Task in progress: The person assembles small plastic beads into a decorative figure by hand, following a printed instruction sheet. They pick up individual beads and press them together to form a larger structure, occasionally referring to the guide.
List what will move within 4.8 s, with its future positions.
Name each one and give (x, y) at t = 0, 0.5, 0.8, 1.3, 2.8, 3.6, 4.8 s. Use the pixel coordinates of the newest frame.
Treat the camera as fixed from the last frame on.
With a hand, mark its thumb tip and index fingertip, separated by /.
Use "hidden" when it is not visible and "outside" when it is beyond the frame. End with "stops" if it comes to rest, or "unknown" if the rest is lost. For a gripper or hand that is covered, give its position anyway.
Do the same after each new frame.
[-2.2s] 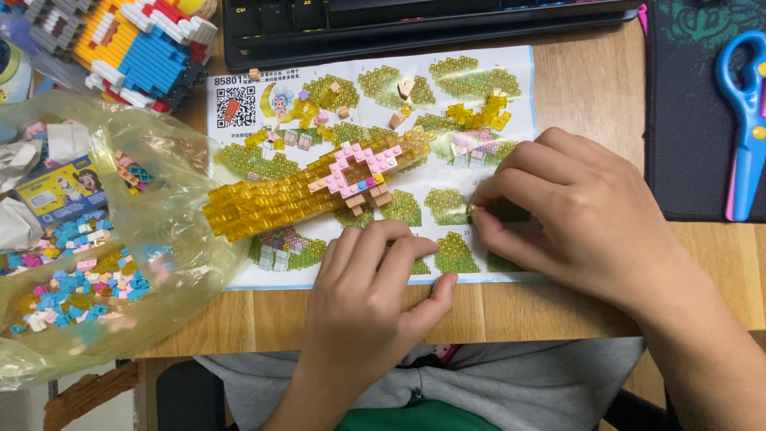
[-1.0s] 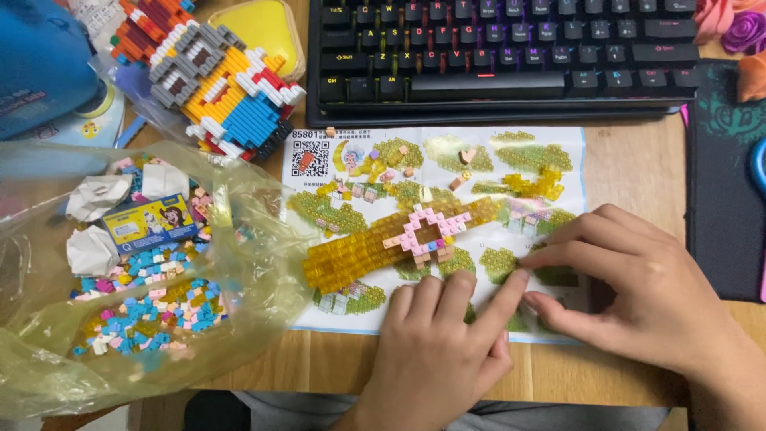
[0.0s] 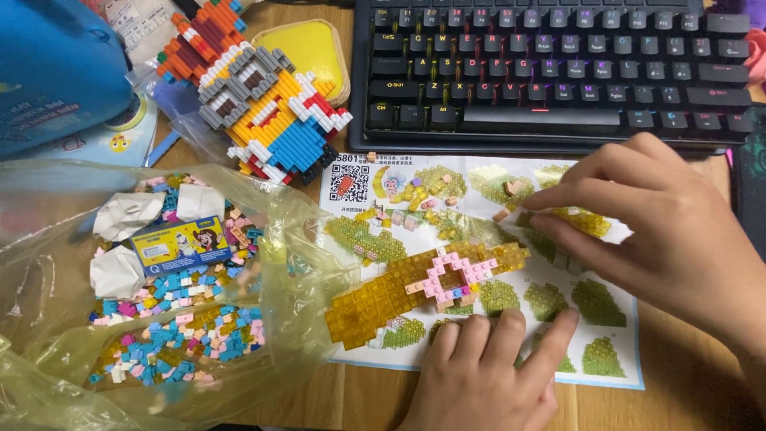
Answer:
left hand: (535, 367)/(570, 311) (525, 358)/(560, 305) (519, 342)/(548, 299) (521, 322)/(525, 322) (514, 324)/(520, 315) (518, 329)/(519, 322) (523, 354)/(529, 389)
right hand: (540, 221)/(526, 204) (526, 214)/(506, 187) (499, 194)/(498, 181) (497, 185)/(509, 172) (511, 179)/(516, 175) (503, 191)/(525, 183) (469, 245)/(470, 230)

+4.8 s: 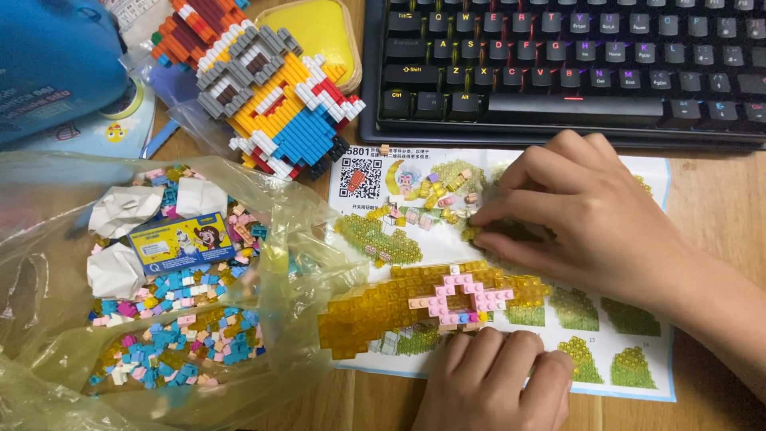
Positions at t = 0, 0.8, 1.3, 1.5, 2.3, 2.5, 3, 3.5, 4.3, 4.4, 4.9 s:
small translucent yellow brick: hidden (560, 348) hidden hidden hidden hidden hidden hidden hidden (519, 288) (603, 258)
small translucent yellow brick: (470, 232) (532, 239) (539, 250) (524, 306) (490, 347) (485, 344) (475, 330) (490, 328) (496, 294) (494, 290) (502, 286)
small translucent yellow brick: (474, 232) (539, 238) (543, 249) (528, 303) (500, 342) (496, 340) (485, 325) (580, 229) (505, 207) stops
left hand: (532, 350)/(537, 386) (553, 344)/(544, 345) (551, 347)/(539, 327) (511, 343)/(478, 287) (489, 358)/(479, 338) (484, 353)/(474, 333) (478, 340)/(469, 321) (492, 330)/(484, 332) (489, 305)/(493, 287) (488, 302)/(493, 287) (496, 299)/(505, 285)
right hand: (479, 237)/(479, 222) (542, 234)/(555, 220) (553, 249)/(555, 236) (550, 311)/(536, 282) (515, 356)/(500, 334) (508, 355)/(493, 328) (490, 338)/(489, 323) (578, 254)/(571, 233) (533, 310)/(518, 265) (528, 299)/(524, 275) (605, 271)/(619, 263)

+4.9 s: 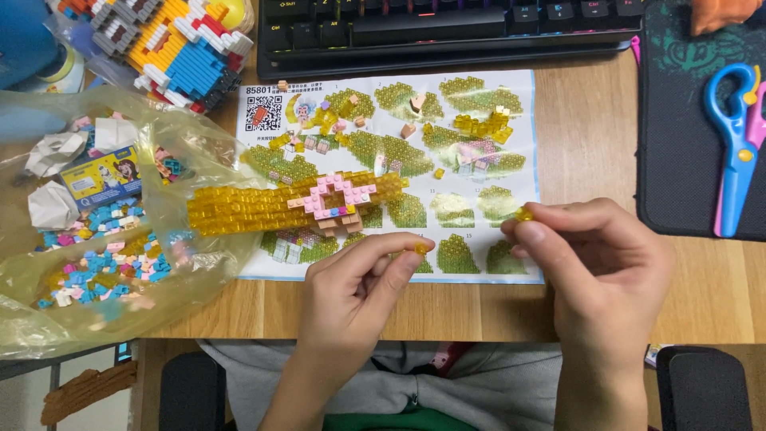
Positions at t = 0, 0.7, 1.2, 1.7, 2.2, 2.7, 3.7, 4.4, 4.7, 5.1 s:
small translucent yellow brick: (523, 215) (456, 244) (451, 247) (447, 245) (438, 244) (475, 221) hidden (466, 241) (467, 243) (467, 252)
small translucent yellow brick: (421, 248) (438, 249) (441, 251) (440, 249) (434, 247) (472, 226) hidden (465, 244) (464, 245) (463, 254)
left hand: (413, 259)/(428, 247) (426, 259)/(437, 245) (428, 262)/(439, 249) (428, 261)/(437, 249) (422, 258)/(432, 242) (424, 256)/(430, 225) (436, 268)/(437, 244) (438, 273)/(438, 253) (439, 275)/(436, 252) (456, 262)/(454, 240)
right hand: (523, 227)/(535, 219) (468, 259)/(469, 241) (459, 258)/(458, 243) (458, 253)/(456, 242) (448, 254)/(447, 239) (488, 225)/(485, 207) (476, 227)/(463, 211) (478, 242)/(475, 230) (479, 242)/(475, 220) (481, 255)/(477, 239)

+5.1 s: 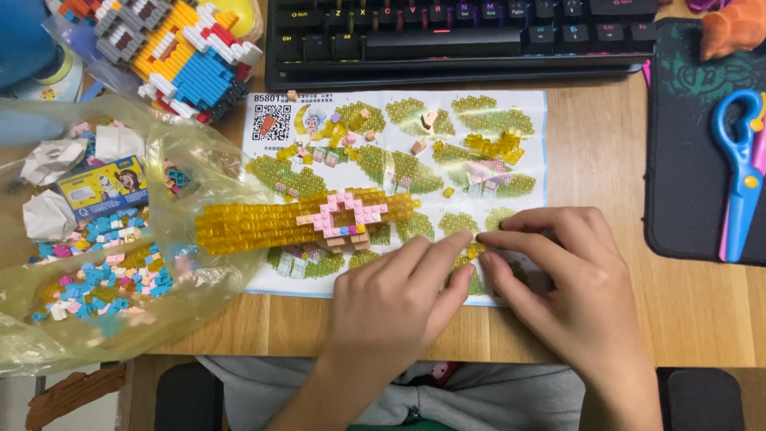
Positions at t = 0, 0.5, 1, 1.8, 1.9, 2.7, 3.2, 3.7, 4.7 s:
small translucent yellow brick: (475, 250) hidden hidden (495, 272) (497, 275) (493, 280) stops
small translucent yellow brick: (472, 253) hidden hidden (492, 273) (494, 276) (490, 282) stops
small translucent yellow brick: hidden hidden hidden hidden hidden (390, 191) (371, 172) (411, 178) hidden
left hand: (464, 260)/(463, 238) (490, 287)/(494, 271) (492, 298)/(499, 278) (502, 302)/(503, 278) (498, 303)/(506, 280) (495, 306)/(495, 289) (492, 308)/(495, 287) (495, 304)/(495, 284) (481, 305)/(491, 299)
right hand: (489, 254)/(485, 237) (514, 286)/(507, 254) (499, 228)/(508, 216) (497, 181)/(502, 159) (469, 184)/(465, 164) (390, 205)/(399, 182) (373, 181)/(371, 163) (420, 174)/(403, 159) (340, 190)/(320, 175)

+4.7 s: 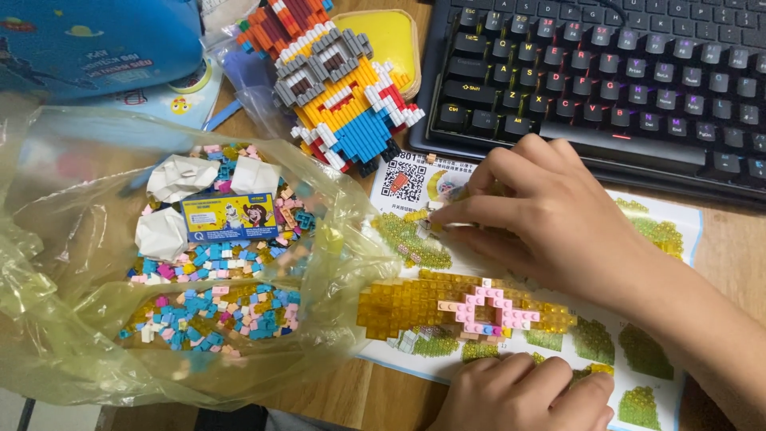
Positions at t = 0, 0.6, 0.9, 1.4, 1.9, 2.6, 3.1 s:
small translucent yellow brick: (601, 369) (601, 369) (606, 369) (607, 369) (620, 374) hidden hidden
small translucent yellow brick: (597, 370) (598, 370) (602, 370) (603, 370) (617, 377) hidden hidden
small translucent yellow brick: hidden (467, 237) (475, 232) (531, 253) hidden hidden hidden
left hand: (582, 390)/(596, 387) (587, 391)/(588, 399) (593, 393)/(592, 395) (600, 387)/(601, 380) (620, 409)/(640, 404) (285, 348)/(287, 326) (291, 374)/(286, 352)
right hand: (453, 237)/(434, 216) (473, 252)/(473, 227) (487, 244)/(475, 220) (543, 254)/(519, 235) (507, 243)/(497, 219) (346, 381)/(327, 339) (323, 314)/(301, 293)

